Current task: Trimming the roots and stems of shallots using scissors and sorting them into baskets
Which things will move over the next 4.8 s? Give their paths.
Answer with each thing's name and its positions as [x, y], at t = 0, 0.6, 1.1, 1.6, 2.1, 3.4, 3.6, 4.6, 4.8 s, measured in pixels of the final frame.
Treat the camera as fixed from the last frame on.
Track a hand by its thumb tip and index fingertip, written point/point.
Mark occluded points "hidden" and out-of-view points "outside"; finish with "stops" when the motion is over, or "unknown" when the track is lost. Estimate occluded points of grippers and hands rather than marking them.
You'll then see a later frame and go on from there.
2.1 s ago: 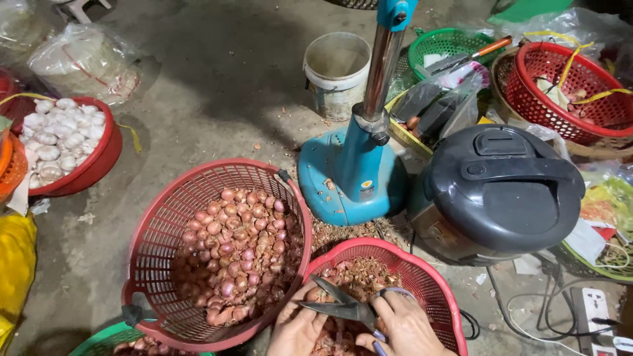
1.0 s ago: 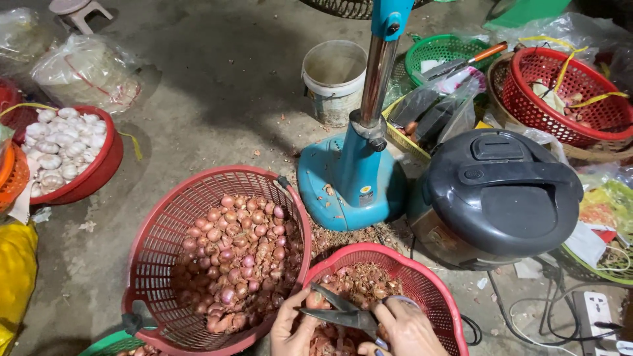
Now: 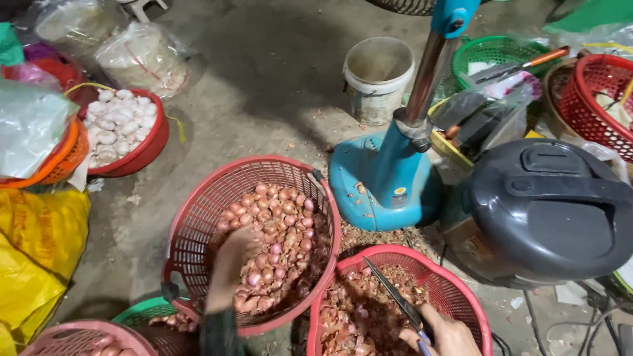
metal scissors with purple handles: [409, 312] [406, 314] [382, 319] [386, 319] [390, 318] [389, 317] [392, 316] [389, 319] [404, 311]
pink shallot: hidden hidden [341, 308] [340, 292] [346, 300] [346, 299] [346, 295] [334, 290] hidden
left hand: [254, 245]/[259, 256] [288, 235]/[295, 232] [353, 311]/[359, 300] [333, 302]/[332, 276] [341, 308]/[341, 287] [345, 306]/[338, 291] [344, 305]/[338, 290] [334, 303]/[322, 278] [254, 274]/[239, 292]
right hand: [400, 333]/[421, 324] [397, 334]/[417, 325] [378, 346]/[394, 316] [382, 347]/[400, 317] [382, 340]/[401, 325] [383, 340]/[406, 328] [386, 337]/[410, 330] [382, 339]/[400, 328] [394, 331]/[412, 321]

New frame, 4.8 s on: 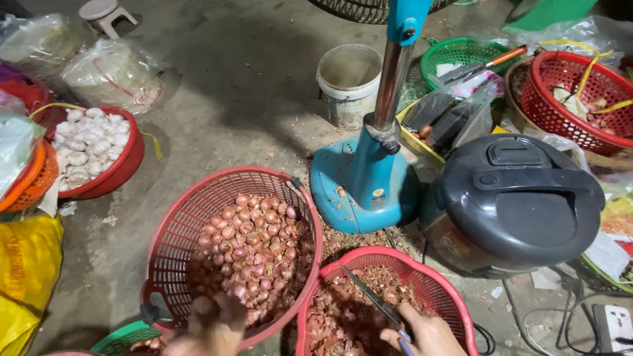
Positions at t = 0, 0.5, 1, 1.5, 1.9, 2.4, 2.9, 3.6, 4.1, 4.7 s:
metal scissors with purple handles: [390, 312] [409, 310] [390, 312] [374, 320] [377, 320] [382, 317] [394, 311] [386, 317] [370, 319] [382, 315]
pink shallot: hidden hidden [312, 266] [329, 308] [334, 310] [330, 303] hidden hidden hidden hidden
pink shallot: hidden hidden hidden hidden hidden hidden hidden [285, 266] [325, 303] [333, 309]
left hand: [238, 289]/[224, 309] [298, 225]/[299, 215] [312, 276]/[308, 248] [340, 321]/[330, 293] [331, 316]/[338, 304] [336, 318]/[330, 287] [262, 244]/[274, 242] [273, 263]/[288, 252] [324, 315]/[329, 295] [329, 316]/[329, 303]
right hand: [381, 334]/[398, 322] [402, 332]/[415, 319] [384, 338]/[401, 316] [368, 345]/[391, 324] [371, 346]/[395, 329] [377, 342]/[400, 329] [388, 333]/[408, 323] [380, 340]/[395, 323] [367, 347]/[382, 319] [376, 339]/[395, 322]

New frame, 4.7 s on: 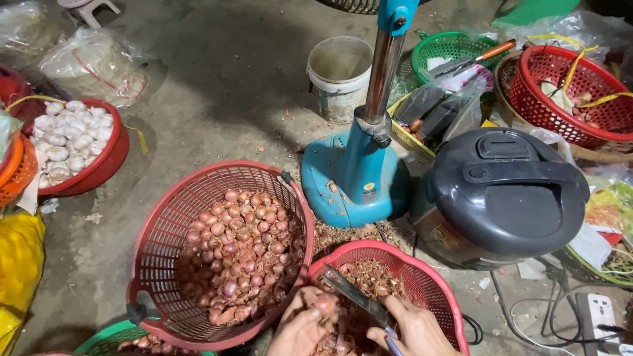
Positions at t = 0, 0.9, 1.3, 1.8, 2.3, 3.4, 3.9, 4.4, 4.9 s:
metal scissors with purple handles: [374, 309] [363, 316] [365, 314] [365, 312] [367, 316] [386, 305] [364, 312] [370, 316] [364, 315]
pink shallot: hidden hidden hidden hidden hidden [280, 247] [318, 302] [324, 313] [315, 296]
left hand: [321, 311]/[321, 299] [316, 309]/[319, 297] [320, 311]/[321, 292] [328, 314]/[319, 295] [310, 303]/[321, 287] [284, 251]/[288, 248] [321, 307]/[323, 290] [326, 318]/[329, 303] [308, 306]/[312, 296]
right hand: [368, 333]/[387, 315] [361, 340]/[373, 312] [364, 340]/[384, 324] [361, 339]/[381, 316] [367, 344]/[379, 314] [377, 327]/[397, 315] [361, 342]/[374, 300] [365, 338]/[385, 326] [361, 343]/[371, 304]

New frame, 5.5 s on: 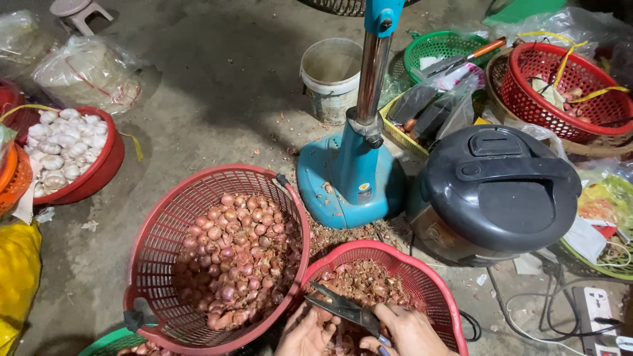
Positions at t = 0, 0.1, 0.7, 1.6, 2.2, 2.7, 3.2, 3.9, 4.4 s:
metal scissors with purple handles: [362, 316] [362, 316] [363, 314] [376, 310] [383, 304] [394, 307] [364, 312] [373, 314] [360, 320]
pink shallot: [320, 308] [321, 308] [320, 301] [291, 307] hidden hidden hidden hidden hidden
pink shallot: hidden hidden hidden hidden hidden hidden [317, 300] [319, 309] [325, 312]
left hand: [313, 312]/[323, 297] [313, 312]/[323, 296] [316, 309]/[312, 289] [303, 304]/[301, 298] [220, 264]/[218, 257] [267, 233]/[270, 230] [317, 311]/[318, 285] [317, 317]/[320, 297] [315, 316]/[322, 303]
right hand: [360, 343]/[377, 323] [360, 342]/[378, 324] [359, 343]/[375, 314] [369, 333]/[391, 322] [379, 329]/[399, 318] [386, 328]/[404, 317] [362, 344]/[372, 292] [367, 337]/[391, 327] [358, 349]/[369, 315]

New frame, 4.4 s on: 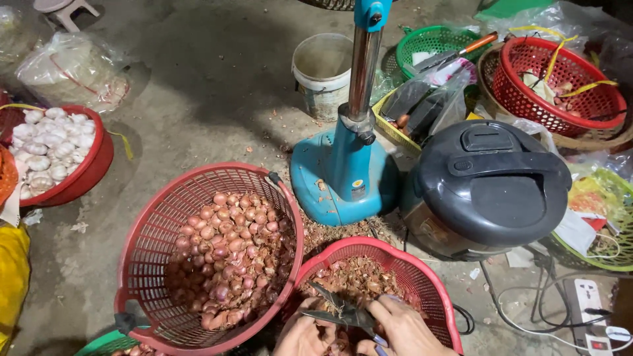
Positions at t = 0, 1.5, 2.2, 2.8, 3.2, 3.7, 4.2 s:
metal scissors with purple handles: [356, 316] [360, 311] [360, 315] [385, 302] [381, 301] [356, 314] [356, 319]
pink shallot: hidden hidden hidden hidden hidden [317, 302] [326, 322]
left hand: [311, 314]/[318, 300] [323, 311]/[301, 277] [319, 311]/[318, 287] [223, 297]/[234, 303] [234, 279]/[239, 271] [309, 307]/[316, 290] [333, 328]/[329, 329]
right hand: [355, 346]/[364, 311] [358, 337]/[373, 315] [357, 346]/[370, 300] [377, 323]/[397, 313] [375, 324]/[394, 311] [355, 342]/[369, 312] [354, 345]/[373, 322]

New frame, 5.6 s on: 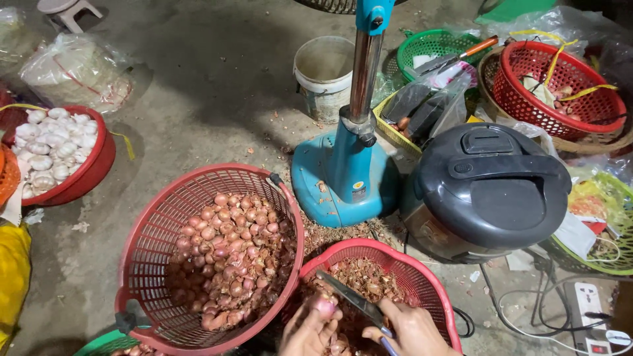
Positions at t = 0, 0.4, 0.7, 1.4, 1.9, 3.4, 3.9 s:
metal scissors with purple handles: [369, 310] [360, 314] [362, 314] [365, 316] [376, 305] [355, 325] [360, 325]
left hand: [316, 312]/[323, 298] [310, 309]/[327, 311] [312, 308]/[318, 297] [315, 311]/[312, 297] [231, 276]/[230, 273] [327, 331]/[334, 313] [332, 323]/[321, 303]
right hand: [363, 335]/[385, 320] [360, 342]/[374, 314] [360, 343]/[376, 314] [364, 340]/[383, 324] [373, 332]/[390, 314] [352, 351]/[366, 322] [361, 354]/[375, 319]

